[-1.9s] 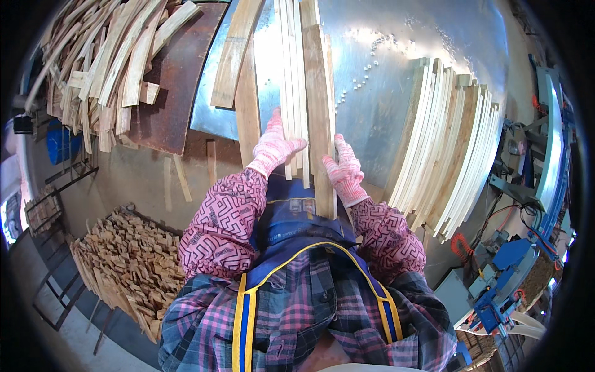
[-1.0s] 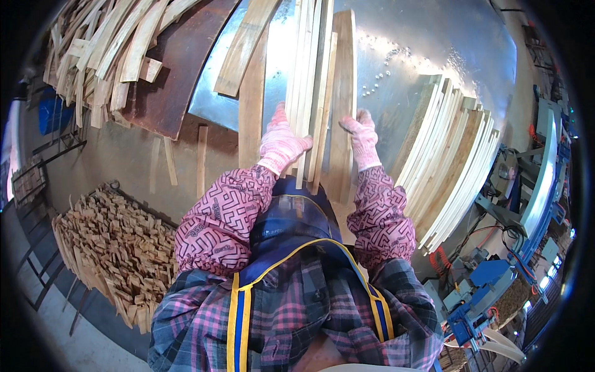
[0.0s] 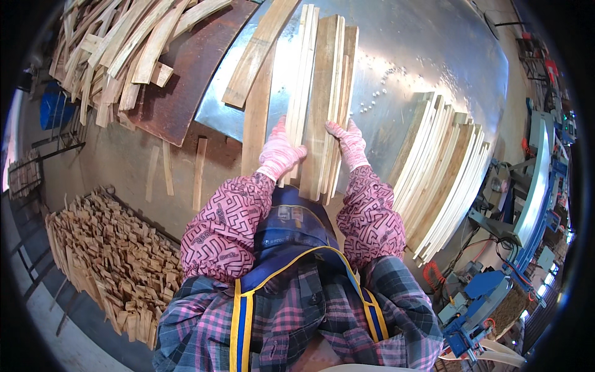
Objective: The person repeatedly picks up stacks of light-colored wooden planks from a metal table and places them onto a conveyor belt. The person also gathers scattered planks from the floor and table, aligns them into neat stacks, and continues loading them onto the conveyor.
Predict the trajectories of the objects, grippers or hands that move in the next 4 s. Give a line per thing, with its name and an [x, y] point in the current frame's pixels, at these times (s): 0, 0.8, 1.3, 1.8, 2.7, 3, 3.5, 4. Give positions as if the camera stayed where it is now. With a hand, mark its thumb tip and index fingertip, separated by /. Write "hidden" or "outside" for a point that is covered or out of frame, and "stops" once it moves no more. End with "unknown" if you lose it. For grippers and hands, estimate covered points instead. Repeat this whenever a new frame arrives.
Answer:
bundle of pale wooden planks: [319, 102] [357, 116] [348, 108] [427, 173] [426, 176] stops
light tan wooden plank: [258, 51] [258, 51] [277, 26] [269, 78] hidden hidden hidden hidden
brown wooden plank: [258, 112] [258, 112] [258, 112] [274, 96] hidden hidden hidden hidden
tan curved wooden plank: hidden [298, 102] [298, 102] [298, 102] [298, 102] [298, 102] [295, 85] [301, 78]
narrow pale curved plank: hidden hidden hidden hidden [364, 26] [364, 26] [358, 2] [398, 109]
left hand: [302, 147]/[282, 118] [337, 178]/[327, 151] [260, 74]/[237, 52] [259, 153]/[237, 115] [409, 226]/[401, 187] [383, 202]/[382, 168] [284, 174]/[273, 136] [285, 162]/[278, 116]
right hand: [328, 124]/[340, 120] [341, 133]/[381, 126] [341, 130]/[383, 118] [422, 186]/[453, 185] [426, 212]/[441, 206] [422, 203]/[435, 192] [350, 52]/[377, 53] [363, 172]/[366, 186]

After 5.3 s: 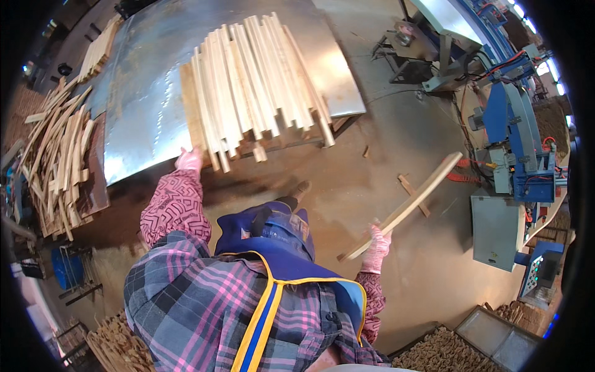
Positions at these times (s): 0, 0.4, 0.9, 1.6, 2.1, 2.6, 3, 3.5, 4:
narrow pale curved plank: [409, 205] [414, 136] [387, 69] [322, 69] hidden hidden hidden hidden hidden
left hand: [193, 150]/[185, 150] [194, 148]/[199, 156] [207, 144]/[190, 149] [286, 275]/[278, 277] [210, 271]/[210, 272] [162, 292]/[168, 293] [106, 253]/[110, 255] [80, 229]/[81, 227] [61, 180]/[65, 184]
right hand: [372, 221]/[377, 215] [402, 184]/[403, 175] [388, 99]/[385, 95] [333, 95]/[334, 95] [225, 54]/[231, 41] [104, 175]/[99, 170] [77, 160]/[78, 152] [63, 170]/[66, 164] [73, 173]/[70, 164]

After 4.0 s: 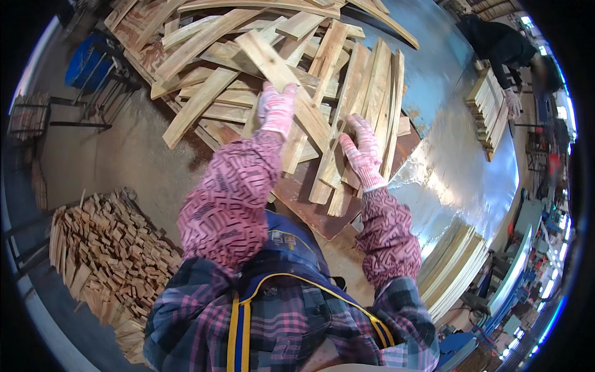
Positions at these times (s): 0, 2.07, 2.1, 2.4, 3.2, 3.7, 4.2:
short flat wooden plank: [284, 88] [362, 132] [363, 131] [357, 142] stops
long wide pale plank: hidden [260, 139] [260, 140] [271, 132] [339, 165] [276, 33] [387, 87]
left hand: [299, 86]/[281, 84] [244, 180]/[257, 177] [243, 178]/[257, 176] [270, 189]/[271, 172] [289, 227]/[300, 203] [216, 126]/[224, 124] [275, 96]/[263, 84]
right hand: [343, 139]/[352, 119] [315, 175]/[318, 157] [315, 178]/[318, 162] [330, 201]/[331, 186] [377, 165]/[394, 141] [336, 84]/[350, 54] [381, 70]/[404, 59]

